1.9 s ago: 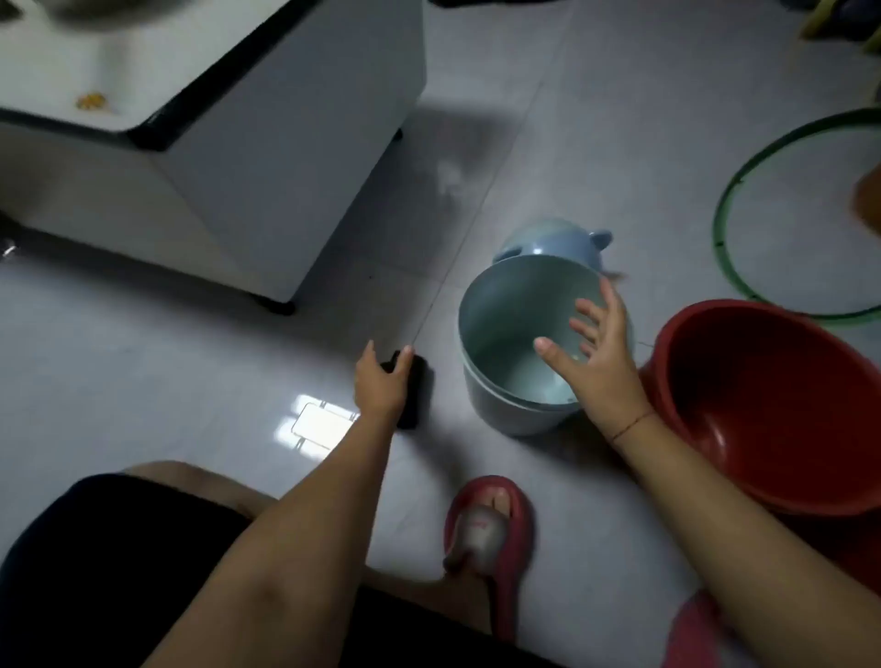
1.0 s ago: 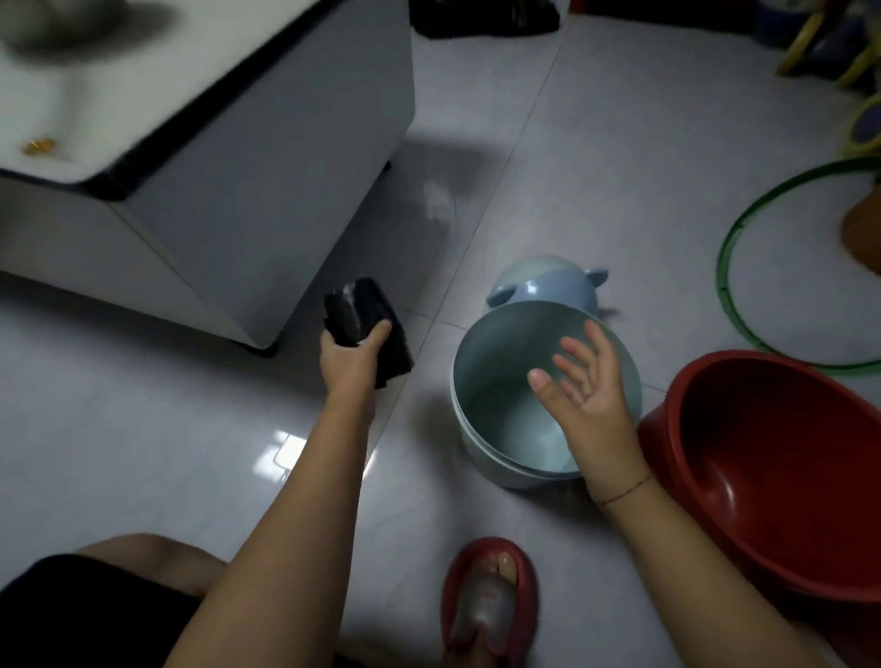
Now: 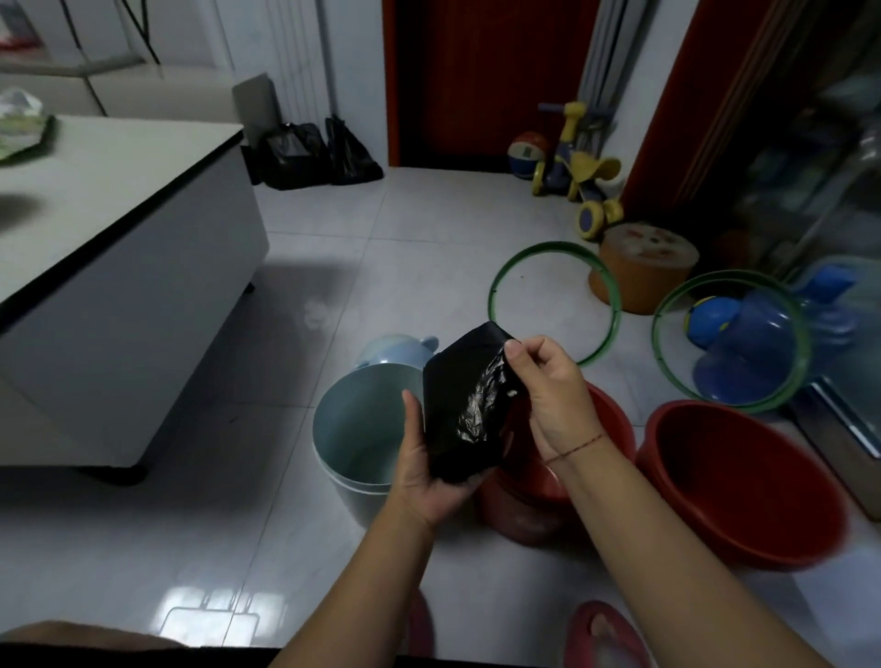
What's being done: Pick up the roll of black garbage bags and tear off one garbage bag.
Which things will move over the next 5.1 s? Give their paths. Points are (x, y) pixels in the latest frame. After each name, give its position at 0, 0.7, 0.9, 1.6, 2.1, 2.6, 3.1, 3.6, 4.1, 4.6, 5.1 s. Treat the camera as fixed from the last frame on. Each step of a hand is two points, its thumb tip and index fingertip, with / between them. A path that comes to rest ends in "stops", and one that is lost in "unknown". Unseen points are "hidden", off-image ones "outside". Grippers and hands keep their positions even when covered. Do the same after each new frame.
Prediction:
roll of black garbage bags: (460, 410) (442, 425) (469, 420) (458, 448) (439, 436) (622, 454) (639, 496) (599, 488) (558, 484) (578, 493) (556, 486)
black garbage bag: hidden (553, 385) (536, 378) (550, 403) (580, 402) (771, 440) (728, 522) (748, 487) (694, 546) (747, 565) (747, 565)
left hand: (431, 389)/(496, 394) (430, 385)/(472, 372) (476, 382)/(510, 390) (420, 394)/(493, 390) (417, 409)/(462, 386) (643, 430)/(658, 441) (645, 467)/(660, 479) (619, 462)/(623, 459) (569, 455)/(583, 451) (603, 473)/(613, 474) (567, 450)/(595, 465)
right hand: (502, 345)/(511, 355) (596, 350)/(577, 347) (491, 412)/(499, 385) (518, 398)/(529, 382) (627, 379)/(632, 368) (799, 416)/(821, 414) (709, 514)/(654, 536) (745, 476)/(746, 473) (706, 543)/(699, 548) (636, 485)/(617, 488) (592, 468)/(590, 477)

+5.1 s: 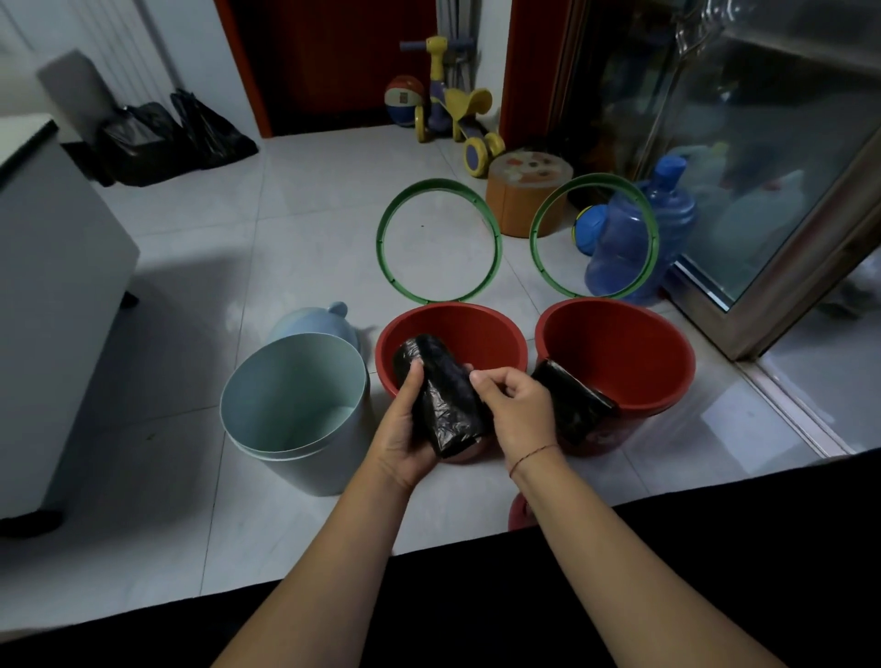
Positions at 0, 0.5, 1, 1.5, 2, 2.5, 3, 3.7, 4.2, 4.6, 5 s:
roll of black garbage bags: (440, 395) (421, 405) (414, 418) (425, 415) (432, 417) (375, 418) (382, 411) (383, 419) (366, 423) (326, 442) (369, 443)
black garbage bag: hidden hidden hidden hidden hidden (451, 371) (444, 377) (451, 344) (451, 335) (433, 346) (425, 413)
left hand: (436, 360)/(474, 369) (404, 369)/(453, 370) (386, 371)/(441, 370) (381, 364)/(454, 374) (383, 364)/(462, 370) (329, 390)/(396, 369) (353, 375)/(403, 361) (331, 384)/(405, 358) (313, 392)/(379, 363) (288, 407)/(339, 376) (360, 421)/(395, 404)
right hand: (471, 372)/(468, 379) (436, 379)/(444, 388) (432, 389)/(425, 407) (425, 382)/(419, 391) (448, 364)/(454, 377) (490, 324)/(491, 338) (482, 356)/(442, 383) (470, 330)/(470, 326) (492, 309)/(493, 306) (502, 284)/(504, 288) (430, 373)/(405, 388)

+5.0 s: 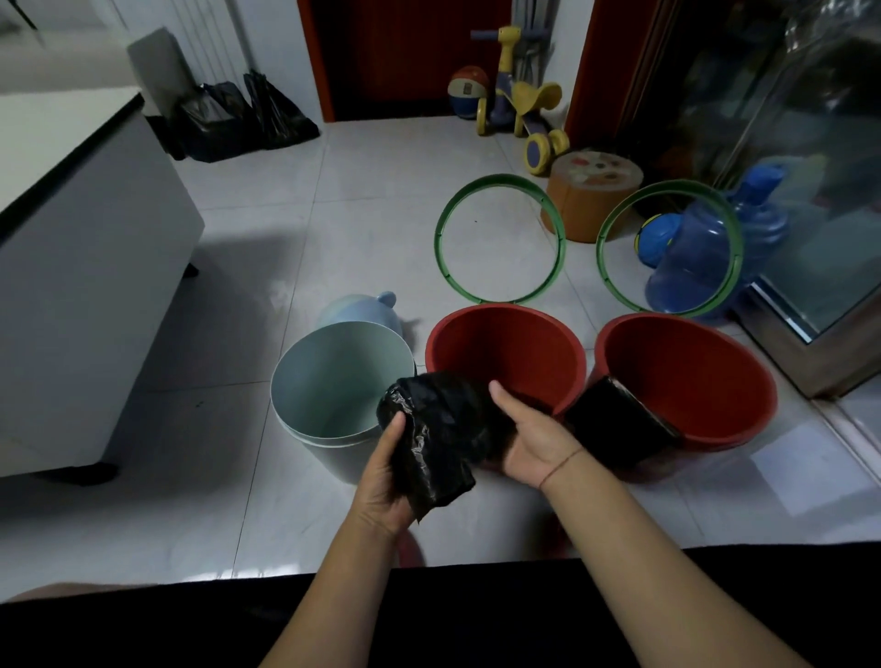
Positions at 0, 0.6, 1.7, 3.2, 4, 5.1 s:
roll of black garbage bags: (424, 448) (365, 423) (386, 426) (325, 423) (350, 433) outside
black garbage bag: (479, 420) (482, 381) (490, 436) (469, 448) stops
black garbage bag: hidden hidden hidden (412, 371) (420, 349) (135, 329)
left hand: (420, 424)/(452, 408) (342, 392)/(378, 375) (362, 391)/(401, 371) (314, 389)/(362, 365) (314, 386)/(390, 350) outside
right hand: (488, 379)/(459, 391) (504, 331)/(492, 332) (528, 385)/(518, 421) (453, 370)/(404, 359) (445, 327)/(439, 345) (204, 268)/(188, 276)

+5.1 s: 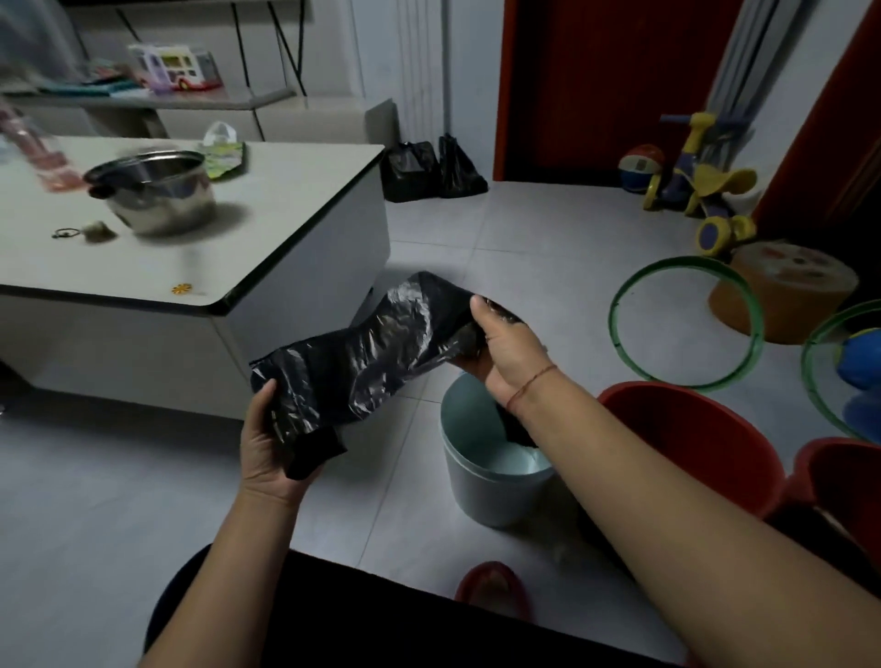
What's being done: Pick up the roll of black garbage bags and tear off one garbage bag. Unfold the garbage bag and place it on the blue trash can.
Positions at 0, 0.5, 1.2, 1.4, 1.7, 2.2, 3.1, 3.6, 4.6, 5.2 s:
roll of black garbage bags: (296, 417) (343, 346) (399, 474) (400, 476) (408, 482) stops
black garbage bag: (406, 337) (450, 365) (481, 409) (481, 413) (480, 399) (497, 401) (555, 268) (526, 352) (535, 368) (549, 377)
left hand: (285, 375)/(310, 353) (352, 324)/(367, 334) (404, 450)/(394, 467) (403, 452)/(391, 468) (395, 402)/(387, 420) (471, 312)/(486, 342) (529, 107)/(544, 135) (519, 281)/(533, 287) (445, 296)/(460, 313) (559, 360)/(550, 312)
right hand: (466, 301)/(455, 305) (502, 320)/(488, 326) (516, 366)/(500, 365) (516, 369)/(501, 371) (512, 357)/(498, 358) (500, 405)/(481, 378) (583, 112)/(582, 110) (536, 289)/(553, 285) (626, 296)/(606, 313) (570, 286)/(562, 316)

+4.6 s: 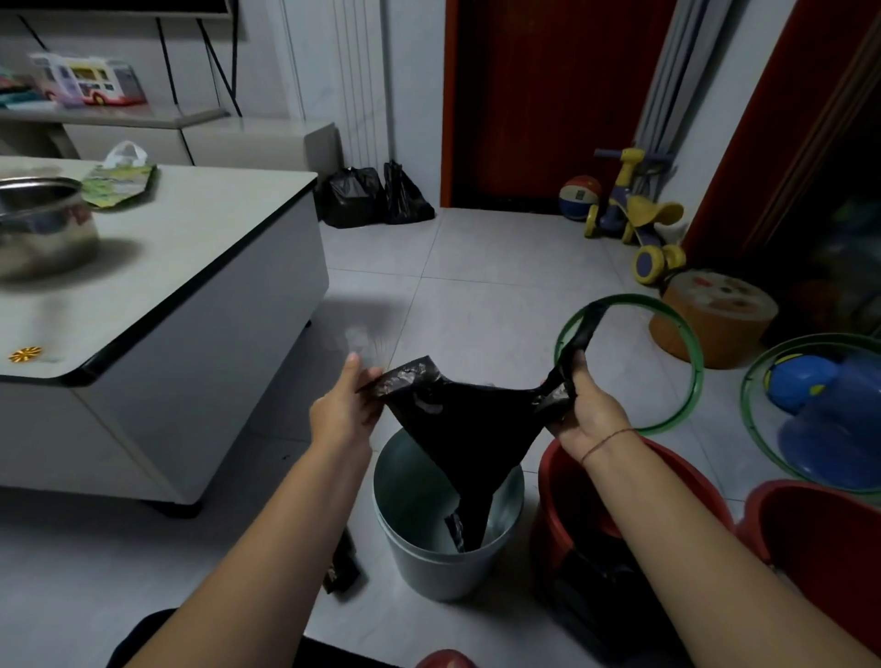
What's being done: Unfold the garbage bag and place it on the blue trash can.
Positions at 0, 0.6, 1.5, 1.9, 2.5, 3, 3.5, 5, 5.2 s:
black garbage bag: (471, 434) (486, 446) (458, 469) (469, 466) (474, 458) (457, 442) (456, 460) (447, 484) (440, 489)
left hand: (365, 355)/(382, 374) (495, 428)/(485, 368) (477, 404)/(470, 422) (478, 390)/(489, 418) (480, 402)/(486, 411) (417, 399)/(425, 413) (426, 397)/(446, 421) (418, 460)/(428, 480) (411, 493)/(428, 540)
right hand: (565, 348)/(546, 366) (505, 340)/(497, 374) (473, 415)/(498, 406) (472, 420)/(483, 433) (485, 402)/(476, 413) (529, 402)/(508, 412) (486, 403)/(478, 422) (528, 445)/(505, 475) (525, 453)/(516, 457)

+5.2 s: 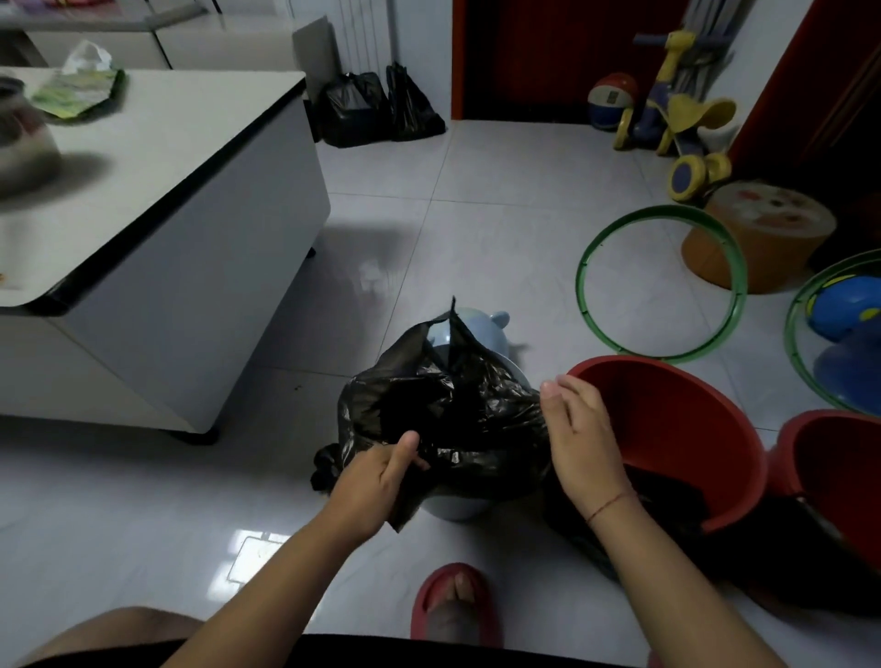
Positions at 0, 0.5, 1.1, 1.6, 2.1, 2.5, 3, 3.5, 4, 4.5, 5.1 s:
black garbage bag: (447, 420) (455, 442) (451, 434) (455, 413) (458, 423) (462, 426) (463, 421) (463, 421) (460, 424) (461, 419) (470, 421)
left hand: (415, 424)/(435, 471) (379, 414)/(393, 427) (356, 384)/(391, 402) (419, 344)/(426, 360) (405, 323)/(435, 366) (386, 349)/(429, 378) (420, 321)/(456, 349) (436, 358)/(469, 390) (439, 374)/(460, 397) (412, 349)/(436, 365) (584, 444)/(606, 463)
right hand: (541, 383)/(531, 387) (539, 403)/(533, 400) (530, 384)/(528, 396) (500, 362)/(512, 371) (512, 329)/(505, 369) (525, 332)/(513, 363) (473, 355)/(454, 369) (471, 336)/(452, 376) (476, 327)/(448, 377) (452, 374)/(445, 400) (692, 488)/(693, 500)

